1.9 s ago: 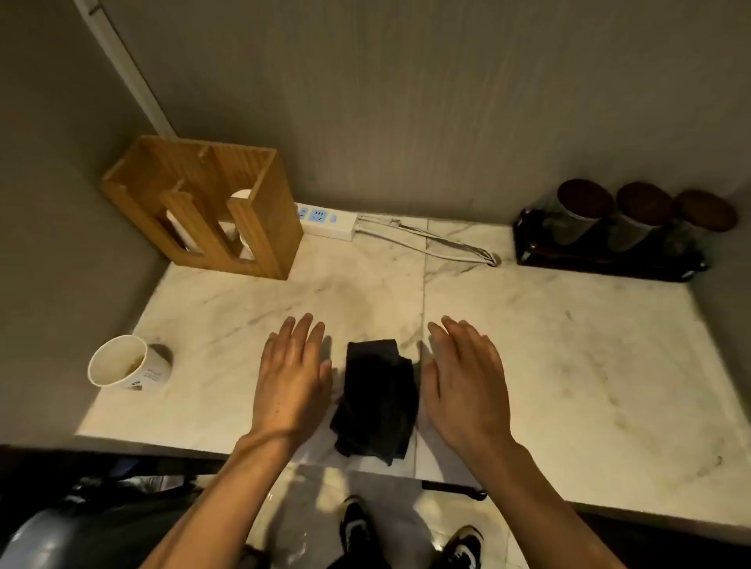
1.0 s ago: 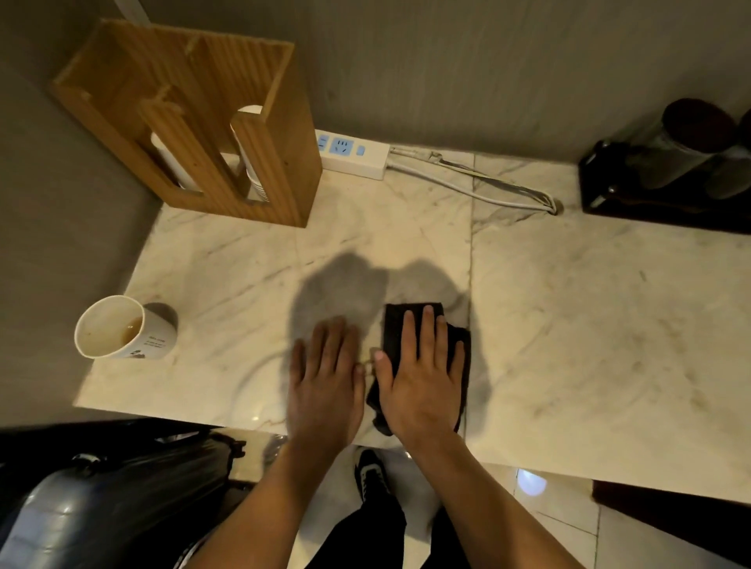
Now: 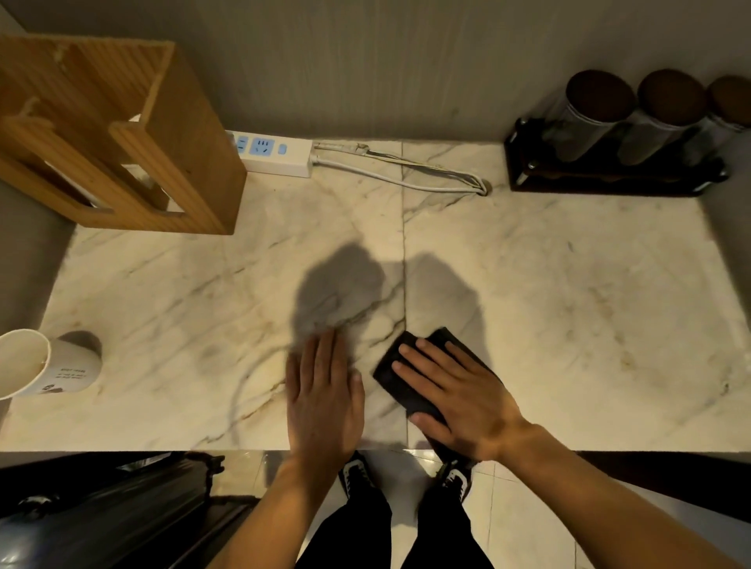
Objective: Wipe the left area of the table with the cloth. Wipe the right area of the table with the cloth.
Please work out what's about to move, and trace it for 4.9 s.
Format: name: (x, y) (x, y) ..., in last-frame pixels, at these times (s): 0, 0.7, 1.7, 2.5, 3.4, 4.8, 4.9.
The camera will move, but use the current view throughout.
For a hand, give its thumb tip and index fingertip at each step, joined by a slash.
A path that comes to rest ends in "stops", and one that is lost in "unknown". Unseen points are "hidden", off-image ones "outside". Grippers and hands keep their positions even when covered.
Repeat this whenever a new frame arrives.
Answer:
black cloth: (437, 391) (444, 293) (481, 255) (508, 365) (557, 382) (553, 237) (557, 237)
left hand: (352, 370)/(334, 337) (402, 346)/(381, 317) (402, 349)/(381, 311) (402, 349)/(380, 313) (459, 341)/(436, 310) (465, 342)/(440, 307) (466, 342)/(440, 308)
right hand: (412, 408)/(399, 356) (412, 298)/(408, 257) (457, 238)/(493, 221) (478, 340)/(521, 320) (521, 392)/(509, 342) (518, 226)/(536, 199) (524, 222)/(547, 198)

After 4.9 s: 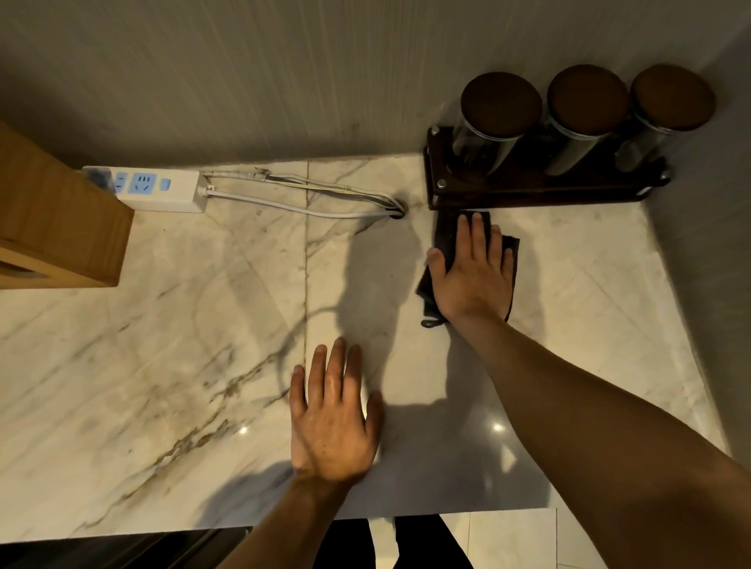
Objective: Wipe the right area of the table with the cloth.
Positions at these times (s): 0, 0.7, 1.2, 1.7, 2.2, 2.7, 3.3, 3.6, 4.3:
black cloth: (468, 269) (490, 316) (496, 404) (525, 454) (544, 424) (539, 356) (534, 283) (546, 264) (574, 316)
left hand: (373, 392)/(350, 352) (371, 396)/(348, 353) (375, 394)/(350, 349) (393, 401)/(375, 357) (438, 381)/(416, 335) stops
right hand: (439, 248)/(467, 217) (467, 294)/(513, 272) (472, 375)/(520, 350) (484, 444)/(506, 391) (510, 432)/(503, 372) (504, 356)/(502, 304) (503, 274)/(512, 231) (516, 245)/(537, 211) (554, 290)/(599, 276)

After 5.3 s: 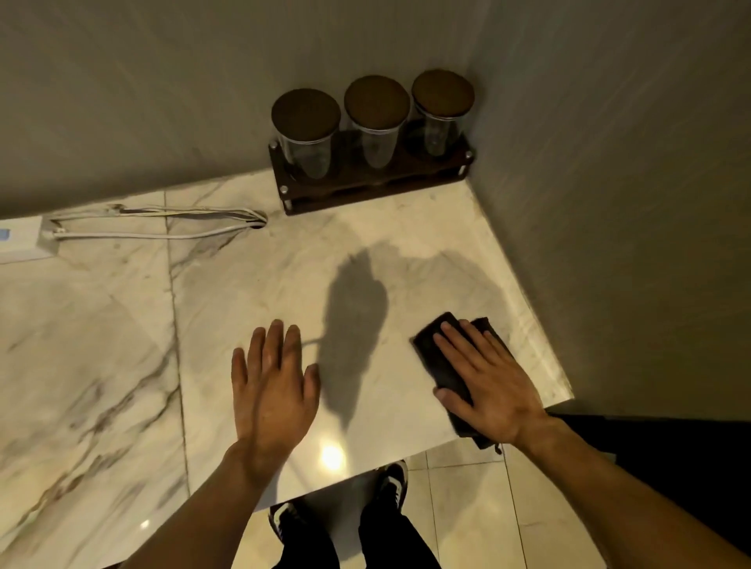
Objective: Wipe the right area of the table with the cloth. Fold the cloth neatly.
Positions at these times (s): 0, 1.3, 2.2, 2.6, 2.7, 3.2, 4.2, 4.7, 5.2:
black cloth: (469, 375) (445, 231) (477, 283) (504, 340) (509, 357) (531, 412) (348, 558) (191, 546) (97, 461)
left hand: (309, 364)/(288, 335) (319, 358)/(294, 326) (320, 355)/(293, 322) (320, 353)/(295, 316) (320, 355)/(295, 315) (290, 389)/(276, 344) (244, 448)/(288, 452) (109, 495)/(120, 464) (39, 523)/(54, 497)
right hand: (437, 385)/(440, 332) (414, 225)/(426, 191) (469, 272)/(491, 248) (496, 326)/(518, 300) (504, 341)/(527, 315) (529, 402)/(553, 380) unknown

